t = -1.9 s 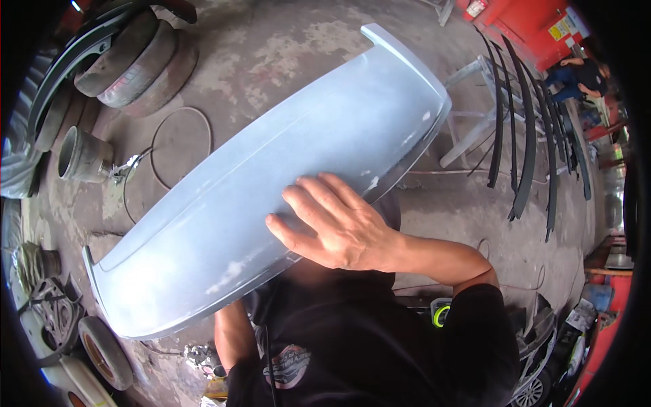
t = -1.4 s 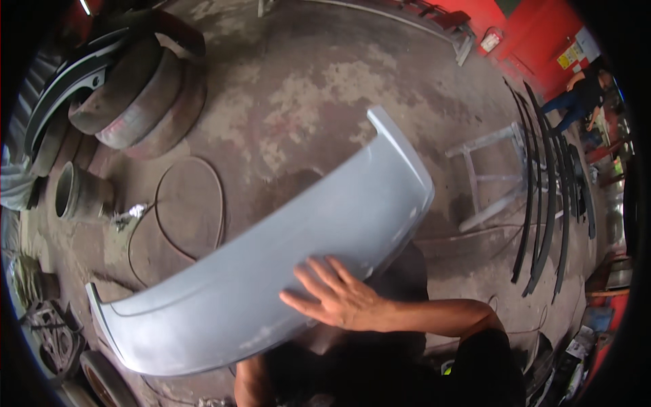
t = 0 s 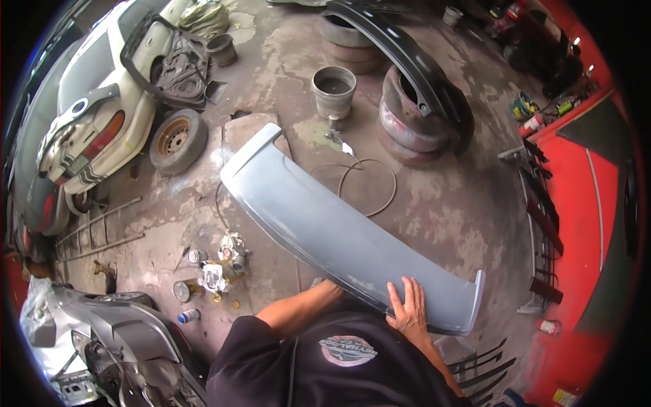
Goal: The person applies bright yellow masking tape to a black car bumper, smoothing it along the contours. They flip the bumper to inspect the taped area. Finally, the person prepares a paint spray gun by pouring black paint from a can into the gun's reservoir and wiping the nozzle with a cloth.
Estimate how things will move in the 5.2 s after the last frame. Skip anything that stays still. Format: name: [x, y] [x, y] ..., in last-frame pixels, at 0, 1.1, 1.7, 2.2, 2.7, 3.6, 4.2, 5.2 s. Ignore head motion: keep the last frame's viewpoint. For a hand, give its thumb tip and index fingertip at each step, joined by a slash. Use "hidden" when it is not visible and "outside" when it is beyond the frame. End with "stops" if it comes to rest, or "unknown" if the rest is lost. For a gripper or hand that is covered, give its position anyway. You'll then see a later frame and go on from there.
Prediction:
gray primed car spoiler: [346, 244] [335, 240] [273, 170] [252, 105] [262, 71] [291, 32] [320, 43] [333, 57]
left hand: [360, 243]/[373, 243] [358, 226]/[373, 219] [294, 166]/[311, 162] [273, 111]/[288, 109] [278, 87]/[291, 87] [272, 37]/[283, 43] [298, 42]/[301, 54] [316, 59]/[320, 66]
right hand: [389, 316]/[391, 284] [405, 290]/[392, 262] [327, 219]/[306, 180] [288, 148]/[278, 115] [288, 103]/[286, 78] [283, 49]/[289, 45] [299, 46]/[304, 46] [274, 86]/[286, 89]

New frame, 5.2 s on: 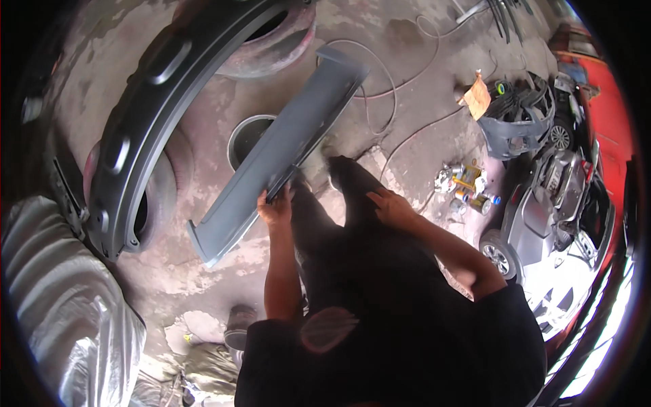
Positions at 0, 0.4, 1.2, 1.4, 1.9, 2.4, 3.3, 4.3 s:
gray primed car spoiler: [277, 155] [275, 150] [290, 131] [288, 130] [280, 133] [302, 122] stops
left hand: [264, 188]/[266, 177] [262, 185]/[262, 173] [271, 187]/[267, 175] [272, 190]/[267, 178] [271, 185]/[269, 177] [337, 240]/[333, 229] [343, 212]/[338, 208] [402, 220]/[401, 215]
right hand: [377, 212]/[370, 193] [387, 228]/[384, 214] [398, 219]/[395, 205] [400, 216]/[395, 201] [399, 215]/[394, 201] [379, 228]/[381, 209] [379, 252]/[380, 243] [404, 256]/[400, 249]

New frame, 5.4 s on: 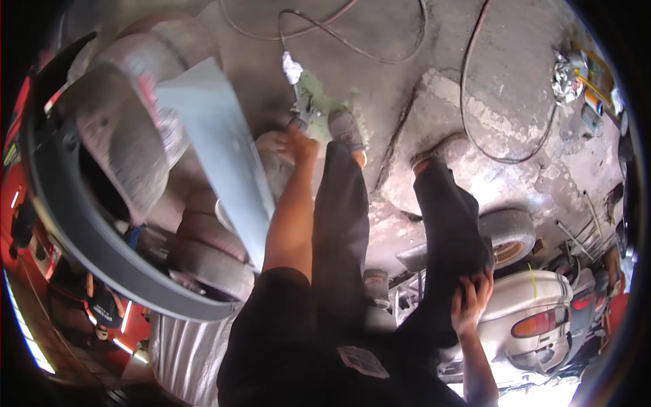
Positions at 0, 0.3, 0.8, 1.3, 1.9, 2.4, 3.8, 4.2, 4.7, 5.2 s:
metal paint spray gun: [300, 116] [298, 116] [342, 150] outside [601, 329] [584, 233] [603, 161] [603, 164] [602, 159] [608, 153]
round white spray gun cup lid: hidden hidden hidden hidden hidden [585, 242] [592, 193] [595, 210] [595, 205] [600, 194]
left hand: [312, 141]/[290, 125] [302, 138]/[284, 128] [331, 166]/[313, 154] outside unknown
right hand: [461, 290]/[464, 278] [460, 300]/[464, 287] [452, 283]/[457, 270] [505, 318]/[530, 327] [587, 253]/[605, 233] [572, 220]/[576, 214] [590, 150]/[591, 157] [590, 155]/[590, 161] [589, 153]/[587, 159] [596, 145]/[595, 151]

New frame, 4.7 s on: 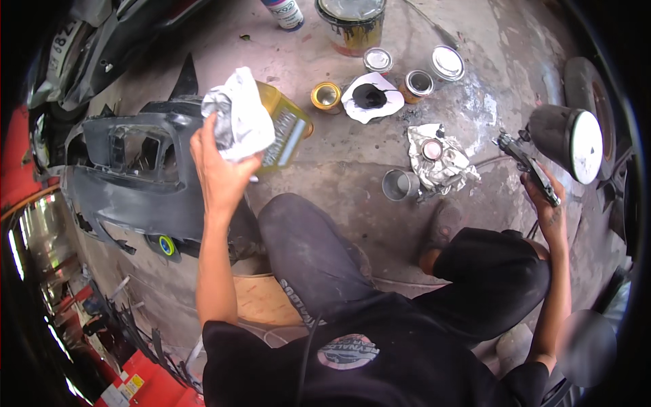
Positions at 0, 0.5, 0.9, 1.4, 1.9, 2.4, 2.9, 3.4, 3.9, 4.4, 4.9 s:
metal paint spray gun: [529, 156] [519, 164] [523, 173] [524, 174] [519, 172] [508, 167] [479, 162] [470, 160] [444, 162] [442, 176] [438, 178]
round white spray gun cup lid: [585, 147] [574, 153] [577, 161] [574, 163] [571, 156] [552, 148] [491, 131] [476, 127] [429, 130] [417, 154] [416, 157]
yellow urethane thinner can: [273, 126] [253, 102] stops
crumpled white rag: [238, 114] [220, 86] [216, 100] stops
white paint strainer stained black: [371, 98] [371, 98] [371, 98] [367, 89] [364, 109] [357, 144] [347, 145] stops
left hand: [256, 152]/[215, 112] [241, 105]/[200, 88] [321, 113]/[307, 109] [348, 101]/[350, 104] [338, 113]/[342, 113] [342, 138]/[338, 135] [347, 89]/[341, 88] [351, 88]/[342, 75] [431, 161]/[430, 101] [422, 180]/[424, 130] [417, 180]/[418, 133]
right hand: [528, 183]/[530, 163] [519, 194]/[521, 169] [521, 200]/[525, 176] [522, 202]/[525, 177] [520, 201]/[522, 176] [511, 195]/[511, 172] [490, 183]/[488, 165] [483, 179]/[477, 158] [461, 174]/[451, 155] [457, 184]/[447, 169] [454, 189]/[443, 169]

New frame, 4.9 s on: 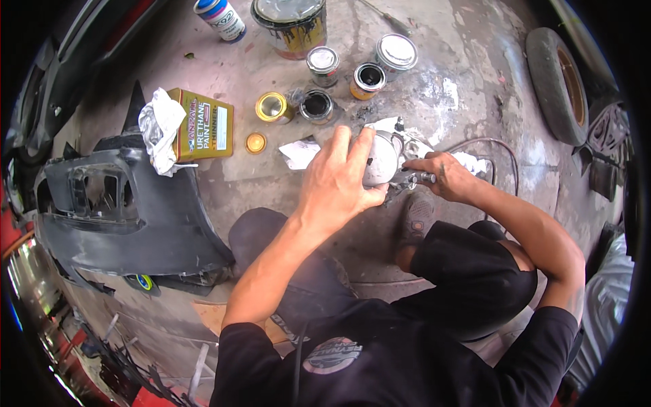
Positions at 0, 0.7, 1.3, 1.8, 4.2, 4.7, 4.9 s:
metal paint spray gun: [402, 175] [384, 138] [377, 106] [373, 101] [362, 82] stops
round white spray gun cup lid: [374, 159] [272, 107] [262, 104] [259, 103] [260, 97] stops
left hand: [376, 185]/[371, 134] [289, 125]/[263, 93] [273, 118]/[249, 94] [270, 118]/[248, 92] [271, 108]/[252, 86] stops
right hand: [421, 185]/[407, 165] [413, 161]/[403, 143] [406, 133]/[408, 125] [405, 126]/[408, 121] [408, 100]/[411, 99] stops

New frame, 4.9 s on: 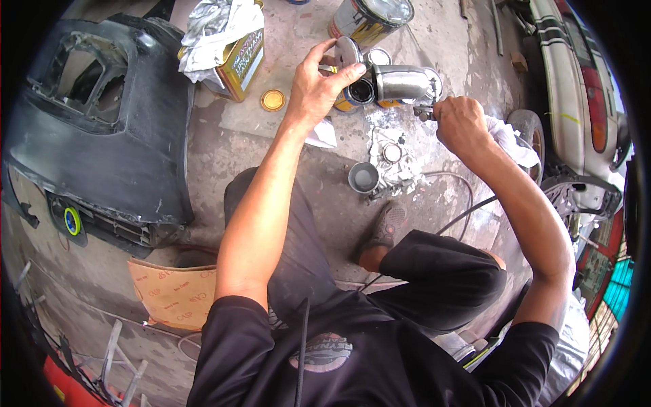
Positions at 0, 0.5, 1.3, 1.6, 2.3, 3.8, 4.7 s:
metal paint spray gun: [415, 92] [410, 94] [439, 119] [441, 122] [417, 117] [375, 109] [340, 125]
round white spray gun cup lid: [347, 55] [345, 57] [403, 150] [402, 156] [402, 167] [402, 167] hidden
yellow urethane thinner can: [234, 61] [234, 61] [234, 61] [234, 61] [234, 61] [268, 86] [306, 121]
crumpled white rag: [216, 34] [216, 34] [216, 34] [216, 34] [187, 14] [154, 41] [154, 41]
left hand: [362, 68]/[338, 43] [358, 71]/[336, 44] [396, 168]/[402, 137] [393, 178]/[400, 158] [201, 20]/[190, 6] [265, 110]/[297, 49] [306, 122]/[329, 100]
right hand: [446, 120]/[442, 121] [440, 123]/[438, 123] [447, 152]/[450, 140] [445, 155]/[444, 140] [429, 151]/[425, 134] [390, 139]/[384, 122] [376, 153]/[371, 143]

